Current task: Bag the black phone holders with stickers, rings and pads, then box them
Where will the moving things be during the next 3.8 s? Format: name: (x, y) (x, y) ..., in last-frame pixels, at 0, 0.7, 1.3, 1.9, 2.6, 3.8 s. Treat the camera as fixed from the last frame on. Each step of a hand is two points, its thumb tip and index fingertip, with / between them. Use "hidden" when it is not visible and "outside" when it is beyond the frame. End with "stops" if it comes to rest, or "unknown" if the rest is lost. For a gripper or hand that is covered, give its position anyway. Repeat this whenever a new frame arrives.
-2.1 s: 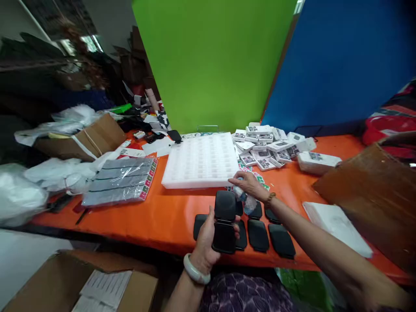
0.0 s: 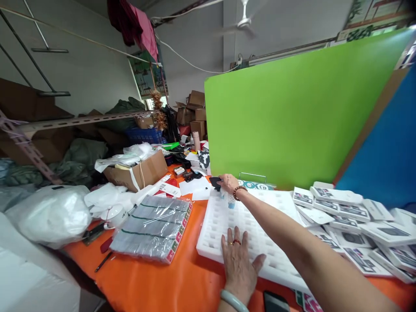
black phone holder: (216, 183) (266, 246) outside outside hidden outside
blue and white cloth: (229, 198) (303, 269) outside outside outside hidden
left hand: (264, 255)/(248, 231) (237, 249)/(249, 249) outside outside outside outside
right hand: (219, 182)/(219, 182) (268, 224)/(270, 225) outside outside outside outside

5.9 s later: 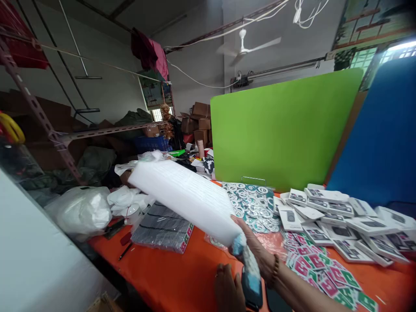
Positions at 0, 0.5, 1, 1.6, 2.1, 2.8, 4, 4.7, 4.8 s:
blue and white cloth: (246, 258) (233, 248) (222, 239) outside outside outside outside outside outside
white foam tray: (185, 198) (193, 160) stops

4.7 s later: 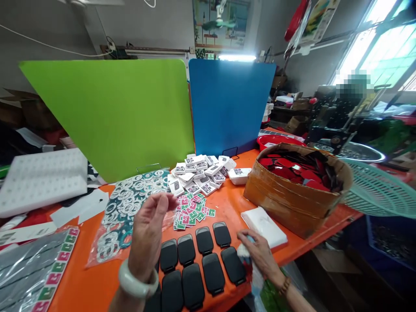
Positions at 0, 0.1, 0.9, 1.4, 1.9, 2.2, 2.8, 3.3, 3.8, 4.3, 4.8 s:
blue and white cloth: (250, 264) (247, 240) (239, 202) stops
small white plastic bag: hidden hidden hidden hidden hidden (262, 226) (210, 282) (205, 307) (189, 295) (198, 296) outside
small white plastic bag: hidden hidden hidden hidden hidden hidden hidden outside (249, 307) outside outside
left hand: (168, 195)/(173, 197) (168, 216)/(171, 217) (184, 258)/(181, 258) (188, 269)/(187, 271) (183, 272)/(182, 273) (207, 264)/(207, 264) (207, 269)/(213, 285) (193, 277)/(196, 276) (182, 283)/(179, 282) (193, 283)/(191, 290) outside
right hand: (239, 232)/(238, 238) (237, 214)/(237, 221) (276, 222)/(271, 222) (266, 219)/(264, 221) (269, 221)/(268, 223) (267, 234)/(267, 236) (214, 265)/(211, 241) (201, 267)/(205, 274) outside/(258, 306) (257, 298)/(268, 306) outside/(200, 311)

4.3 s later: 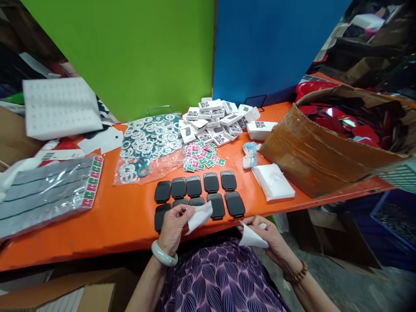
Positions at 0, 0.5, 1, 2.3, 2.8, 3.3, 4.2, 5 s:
black phone holder: (161, 218) (161, 218) (161, 218) (161, 218) (164, 226) (171, 219) (171, 219) (167, 215)
small white plastic bag: (199, 217) (193, 243) (162, 276) (157, 261) (155, 262) (170, 250) (186, 252) (185, 250)
small white plastic bag: (252, 237) (220, 244) (193, 281) (177, 229) (182, 225) (195, 232) (205, 232) (203, 230)
left hand: (195, 208)/(193, 212) (191, 228)/(191, 239) (164, 258)/(162, 263) (158, 245)/(162, 245) (158, 249)/(160, 248) (169, 246)/(170, 249) (176, 236)/(171, 239) (174, 231)/(168, 235)
right hand: (249, 226)/(257, 233) (201, 233)/(200, 226) (176, 264)/(186, 258) (163, 227)/(163, 214) (168, 221)/(164, 210) (176, 220)/(180, 208) (184, 215)/(186, 209) (199, 219)/(194, 221)

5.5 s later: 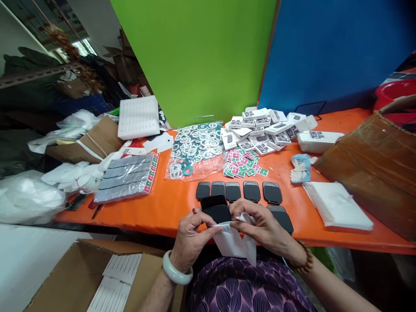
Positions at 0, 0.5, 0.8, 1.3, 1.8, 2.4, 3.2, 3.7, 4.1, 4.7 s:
black phone holder: (216, 211) (212, 228) hidden hidden hidden hidden hidden hidden hidden hidden
small white plastic bag: (229, 241) (212, 231) (202, 224) (198, 217) (202, 214) (198, 211) stops
small white plastic bag: (250, 244) (238, 246) (223, 243) (220, 219) (225, 217) (221, 218) (223, 228) (223, 224) (232, 242) (235, 263)
left hand: (222, 227)/(215, 231) (212, 228)/(208, 234) (201, 213)/(195, 217) (197, 210)/(195, 209) (209, 208)/(205, 203) (221, 213)/(222, 215) (215, 211)/(216, 218) (214, 219)/(201, 199) (222, 234)/(227, 237) (218, 232)/(213, 241)
right hand: (233, 224)/(237, 225) (223, 217)/(227, 219) (206, 220)/(209, 216) (214, 200)/(216, 200) (221, 219)/(217, 194) (227, 215)/(223, 204) (230, 213)/(228, 218) (227, 222)/(230, 235) (231, 226)/(233, 222) (231, 238)/(237, 237)

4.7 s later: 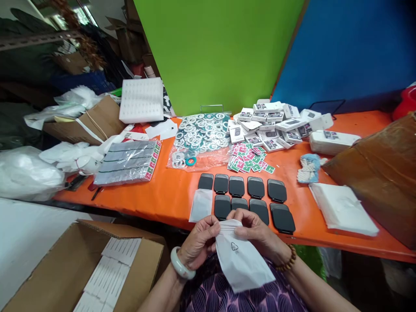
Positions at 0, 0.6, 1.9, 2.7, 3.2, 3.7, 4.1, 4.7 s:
black phone holder: (222, 206) (220, 207) (234, 208) hidden hidden hidden hidden hidden
small white plastic bag: (239, 257) (214, 234) (240, 240) (240, 216) (223, 210) (221, 207) (238, 197) (238, 197)
left hand: (222, 225)/(216, 233) (210, 233)/(215, 239) (228, 223)/(223, 227) (231, 216)/(227, 222) (212, 202)/(212, 197) (205, 207)/(209, 201) (206, 202)/(207, 195) (247, 206)/(246, 195)
right hand: (236, 233)/(241, 232) (225, 213)/(225, 205) (242, 220)/(244, 209) (246, 207)/(248, 212) (224, 200)/(223, 196) (222, 196)/(217, 196) (236, 189)/(232, 180) (351, 197)/(343, 197)

